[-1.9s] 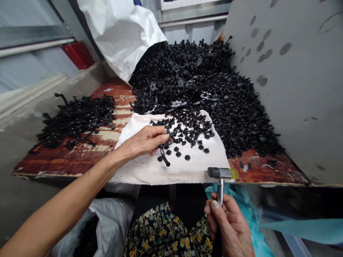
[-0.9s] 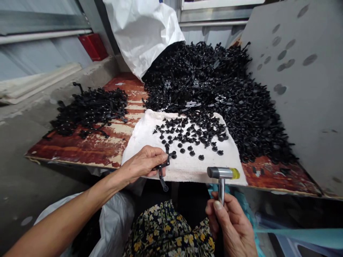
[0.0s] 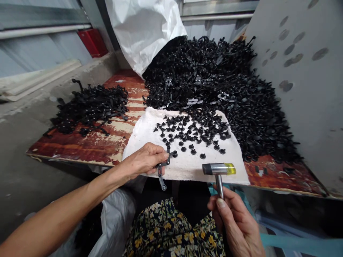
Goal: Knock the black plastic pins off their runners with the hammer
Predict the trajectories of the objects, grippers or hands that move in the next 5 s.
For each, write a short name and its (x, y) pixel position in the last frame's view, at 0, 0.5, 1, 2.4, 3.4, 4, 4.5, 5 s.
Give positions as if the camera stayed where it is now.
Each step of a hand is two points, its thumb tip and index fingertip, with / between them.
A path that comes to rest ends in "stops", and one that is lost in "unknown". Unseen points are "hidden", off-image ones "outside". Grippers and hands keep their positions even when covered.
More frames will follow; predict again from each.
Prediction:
hammer with black and yellow tips: (220, 191) (210, 170) (198, 162) (203, 155) (227, 174) (234, 183) (230, 184) (216, 176)
black plastic runner: (161, 166) (160, 163) (158, 161) (168, 178) (169, 150) stops
left hand: (175, 156)/(163, 163) (173, 156)/(164, 161) (169, 154)/(163, 160) (178, 173)/(167, 183) (177, 143)/(173, 146) stops
right hand: (217, 196)/(213, 189) (212, 185)/(206, 158) (209, 177)/(195, 152) (194, 165)/(191, 159) (217, 174)/(215, 178) (226, 184)/(221, 184) (221, 185)/(217, 187) (219, 184)/(211, 171)

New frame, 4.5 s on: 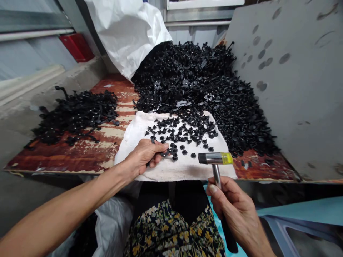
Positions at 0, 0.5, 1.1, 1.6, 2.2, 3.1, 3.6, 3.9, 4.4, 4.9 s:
hammer with black and yellow tips: (218, 181) (206, 174) (198, 149) (194, 151) (222, 161) (218, 162) (217, 163) (216, 161) (218, 154) (209, 154)
black plastic runner: (161, 153) (161, 153) (162, 154) (162, 155) (175, 171) (178, 167) (176, 166) stops
left hand: (168, 145)/(165, 150) (168, 145)/(164, 149) (168, 146)/(164, 150) (168, 147)/(165, 151) (179, 156)/(172, 161) (187, 155)/(176, 164) (183, 157)/(172, 162) (180, 157)/(171, 161) stops
right hand: (210, 182)/(207, 184) (208, 182)/(201, 170) (207, 164)/(191, 143) (204, 165)/(189, 144) (224, 168)/(218, 151) (222, 170)/(213, 154) (222, 170)/(212, 155) (222, 169)/(209, 152) (222, 166)/(211, 143) (216, 170)/(201, 147)

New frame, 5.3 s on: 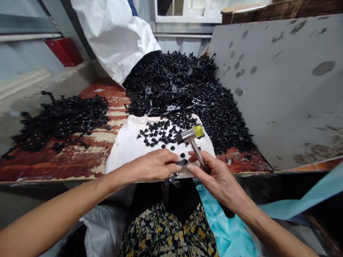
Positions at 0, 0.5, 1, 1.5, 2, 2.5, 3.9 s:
hammer with black and yellow tips: (199, 156) (200, 172) (213, 170) (212, 170) (212, 170) (211, 169) (209, 156)
black plastic runner: (173, 173) (178, 173) (179, 165) stops
left hand: (181, 168)/(170, 174) (179, 167)/(171, 177) (182, 159)/(175, 169) (183, 159)/(175, 168) (184, 160)/(175, 168) (182, 159)/(172, 166) (181, 160)/(172, 166)
right hand: (189, 164)/(186, 160) (191, 175)/(191, 179) (210, 172)/(203, 172) (209, 173)/(202, 173) (209, 172)/(201, 172) (211, 173)/(203, 170) (218, 170)/(206, 149)

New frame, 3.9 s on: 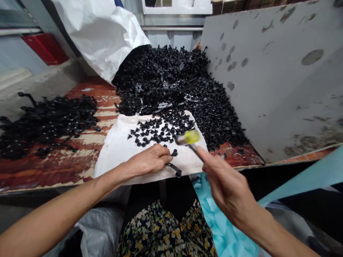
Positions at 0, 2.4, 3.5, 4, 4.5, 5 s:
hammer with black and yellow tips: (198, 153) (202, 147) (166, 166) (185, 157) stops
black plastic runner: hidden (160, 92) (151, 184) (146, 157) (149, 154) (149, 154)
left hand: (172, 159)/(163, 165) (164, 76)/(157, 82) (154, 183)/(147, 196) (150, 150)/(145, 162) (152, 148)/(146, 160) (153, 148)/(146, 162)
right hand: (208, 168)/(195, 147) (199, 149)/(195, 150) (154, 172)/(159, 171) (177, 159)/(176, 159) stops

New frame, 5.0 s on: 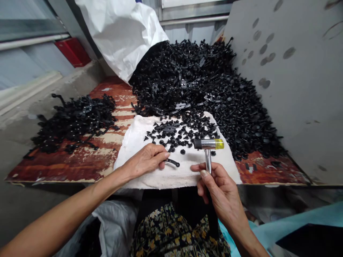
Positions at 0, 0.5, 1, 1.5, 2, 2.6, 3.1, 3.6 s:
hammer with black and yellow tips: (208, 166) (207, 166) (186, 152) (195, 147) (209, 152) (208, 156) stops
left hand: (171, 154)/(163, 167) (170, 154)/(161, 164) (171, 154)/(159, 163) (170, 156)/(159, 165) (172, 150)/(166, 158) (172, 146)/(172, 153) (174, 153)/(173, 155) (177, 153)/(176, 155)
right hand: (201, 168)/(195, 168) (203, 170)/(197, 163) (201, 165)/(184, 144) (200, 164)/(183, 141) (207, 159)/(204, 140) (208, 162)/(204, 144) stops

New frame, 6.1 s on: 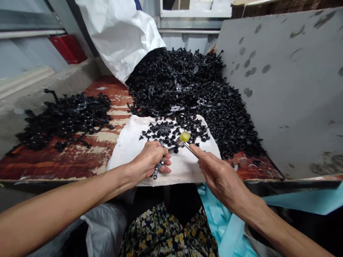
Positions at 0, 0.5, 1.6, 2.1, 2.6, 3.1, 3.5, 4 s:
hammer with black and yellow tips: (193, 151) (205, 149) (198, 157) (210, 178) (203, 178) (173, 173) (183, 171) (183, 171)
black plastic runner: (161, 159) (161, 159) (161, 158) (189, 187) (173, 175) (142, 166) (139, 158) (140, 157)
left hand: (168, 152)/(165, 150) (168, 151)/(166, 149) (170, 156)/(167, 157) (179, 184)/(189, 176) (181, 175)/(176, 176) (151, 153)/(143, 163) (147, 147)/(140, 154) (149, 147)/(142, 154)
right hand: (204, 163)/(189, 142) (207, 162)/(198, 137) (197, 163)/(190, 149) (201, 183)/(200, 182) (192, 179)/(189, 185) (166, 176)/(164, 182) (174, 175)/(173, 180) (174, 174)/(173, 180)

